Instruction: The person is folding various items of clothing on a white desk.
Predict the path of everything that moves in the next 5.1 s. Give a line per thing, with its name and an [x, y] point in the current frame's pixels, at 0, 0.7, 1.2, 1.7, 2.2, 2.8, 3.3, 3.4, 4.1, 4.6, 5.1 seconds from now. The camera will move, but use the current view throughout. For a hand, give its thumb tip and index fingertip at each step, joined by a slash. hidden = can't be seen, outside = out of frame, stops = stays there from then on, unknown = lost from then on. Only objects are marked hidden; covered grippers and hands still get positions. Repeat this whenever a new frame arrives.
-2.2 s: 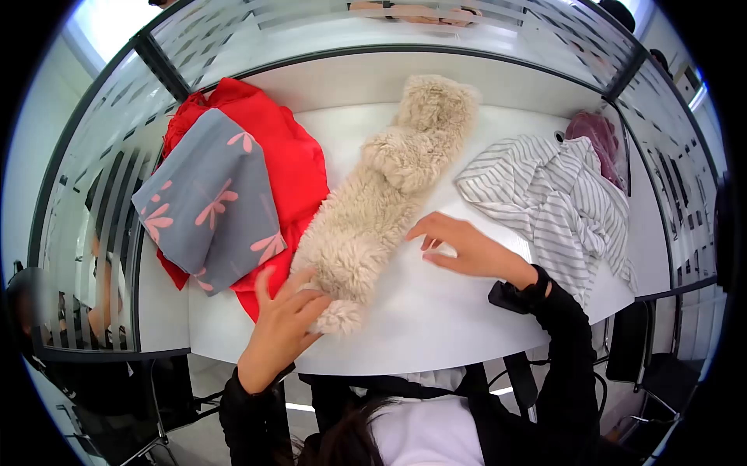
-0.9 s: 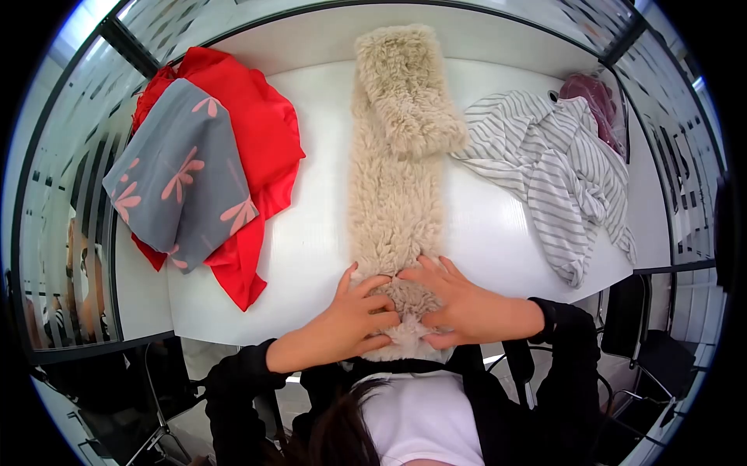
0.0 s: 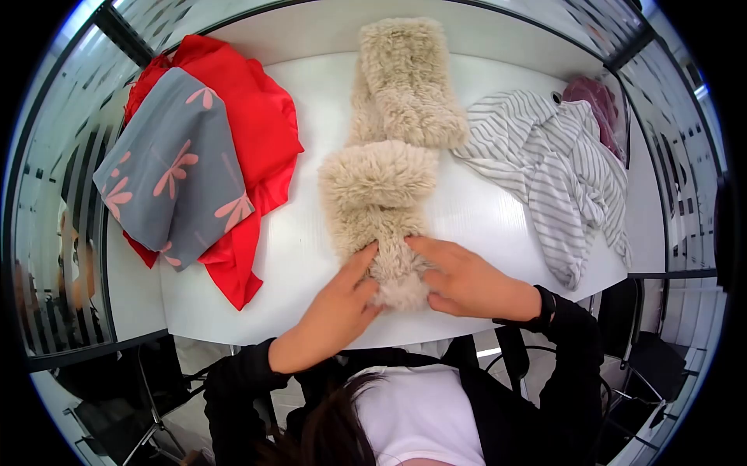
beige fluffy scarf: [388, 175] [386, 181] [388, 187] [396, 187] [393, 178] [399, 188] [400, 189] [401, 189] [401, 182] stops
left hand: [375, 307]/[375, 286] [367, 301]/[376, 271] [357, 256]/[358, 238] [372, 293]/[366, 270] [366, 263]/[372, 234] [382, 279]/[392, 243] [383, 267]/[383, 241] [382, 263]/[380, 239] [385, 258]/[389, 230] [380, 246]/[382, 215] [384, 206]/[388, 192]
right hand: [432, 291]/[433, 280] [423, 282]/[412, 270] [424, 262]/[409, 238] [428, 262]/[421, 244] [424, 271]/[402, 248] [432, 264]/[435, 239] [427, 262]/[431, 242] [425, 255]/[428, 236] [433, 268]/[422, 231] [425, 247]/[428, 211] [428, 182]/[420, 153]

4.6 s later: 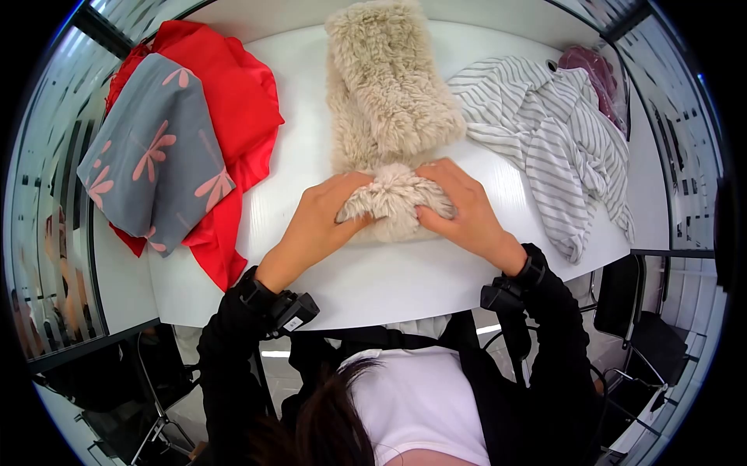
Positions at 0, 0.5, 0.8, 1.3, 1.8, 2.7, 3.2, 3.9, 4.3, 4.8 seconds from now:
beige fluffy scarf: [389, 146] [385, 142] [384, 132] [384, 141] [388, 139] [393, 138] [390, 124] [401, 163] [392, 157] [405, 158]
left hand: [367, 217]/[367, 183] [368, 172]/[371, 157] [375, 199]/[393, 171] [370, 204]/[376, 160] [383, 149]/[377, 142] [388, 186]/[400, 153] [404, 195]/[413, 150] [389, 191]/[385, 162] [375, 149]/[366, 134] [379, 189]/[387, 125]
right hand: [415, 215]/[417, 177] [414, 145]/[405, 115] [412, 177]/[400, 138] [412, 209]/[399, 156] [407, 173]/[411, 134] [411, 203]/[400, 136] [418, 147]/[408, 131] [426, 143]/[412, 121] [417, 210]/[400, 165] [404, 174]/[404, 123]

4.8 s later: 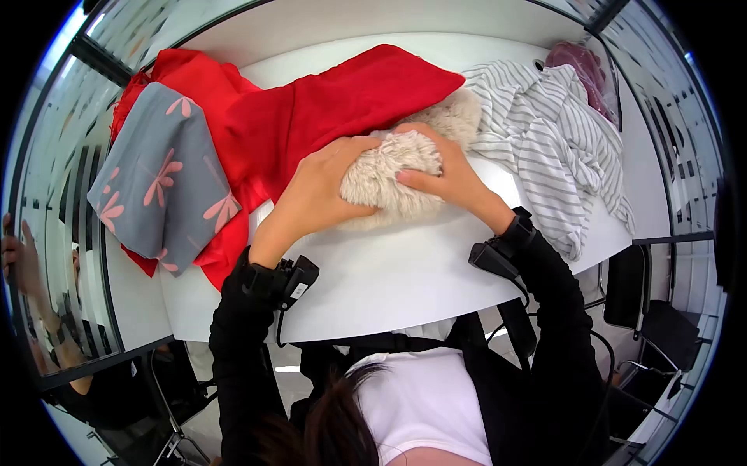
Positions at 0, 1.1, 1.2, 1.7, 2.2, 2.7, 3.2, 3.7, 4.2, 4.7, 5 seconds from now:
beige fluffy scarf: [397, 172] [400, 197] [397, 197] [398, 213] [378, 191] [375, 194] [353, 181] [341, 173] [337, 173] [336, 178] [329, 192]
dark red scarf: [338, 105] [292, 88] [351, 76] stops
left hand: [375, 203]/[378, 143] [246, 111]/[221, 95] [287, 108]/[270, 79] [362, 171]/[375, 133] [325, 124]/[336, 116] [365, 168]/[359, 130] [322, 142]/[358, 125] [310, 172]/[328, 154] [284, 159]/[330, 131] [276, 186]/[311, 155] [319, 225]/[340, 180]
right hand: [397, 188]/[395, 139] [436, 248]/[398, 185] [431, 249]/[397, 185] [434, 259]/[394, 203] [409, 210]/[385, 157] [410, 207]/[389, 180] [393, 249]/[355, 235] [398, 219]/[407, 139] [394, 220]/[401, 156] [392, 226]/[412, 143] [391, 246]/[379, 179]

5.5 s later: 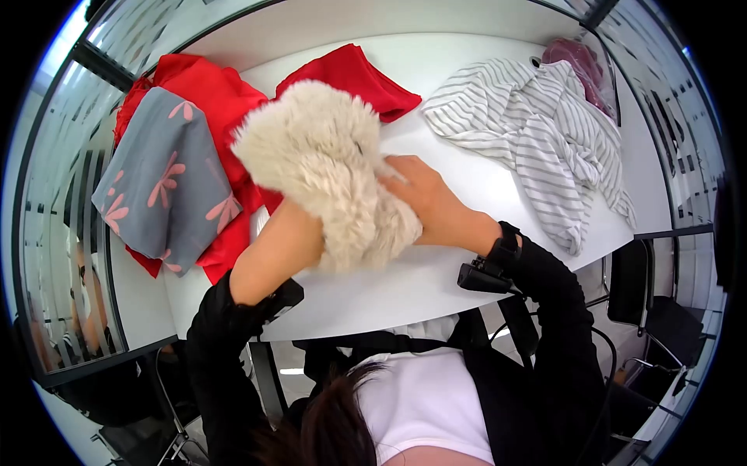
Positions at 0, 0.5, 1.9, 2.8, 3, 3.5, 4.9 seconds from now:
beige fluffy scarf: [333, 181] [398, 168] [375, 174] [392, 187] [395, 188] [408, 175] [386, 248]
left hand: [340, 213]/[356, 173] [302, 160]/[326, 149] [341, 158]/[324, 123] [383, 262]/[361, 187] [383, 253]/[365, 173] [389, 241]/[408, 175] [358, 293]/[347, 186]
right hand: [383, 229]/[370, 180] [439, 214]/[417, 208] [393, 229]/[362, 165] [409, 292]/[419, 173] [412, 270]/[430, 169] [421, 172]/[408, 162] [409, 278]/[376, 178]

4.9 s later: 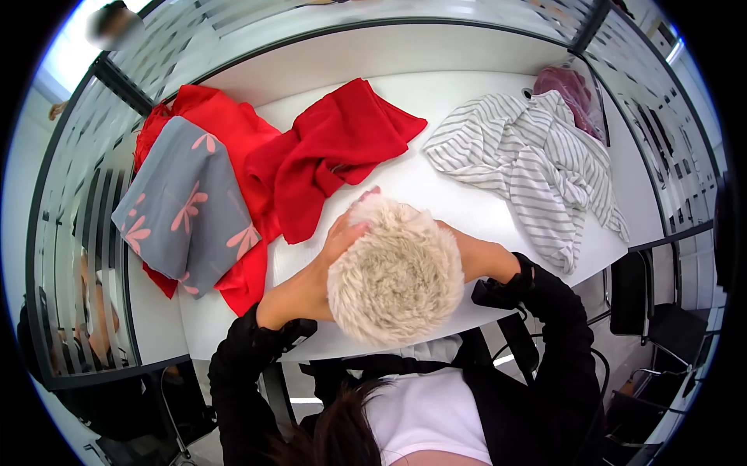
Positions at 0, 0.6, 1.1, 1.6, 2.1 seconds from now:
beige fluffy scarf: [396, 273] [240, 269] [76, 399] hidden hidden
left hand: [371, 314]/[362, 219] [238, 301]/[200, 237] [120, 348]/[108, 348] [159, 334]/[144, 321] [103, 425]/[95, 423]
right hand: [416, 299]/[386, 213] [381, 255]/[357, 208] [396, 242]/[383, 232] [394, 236]/[385, 233] [397, 233]/[388, 234]

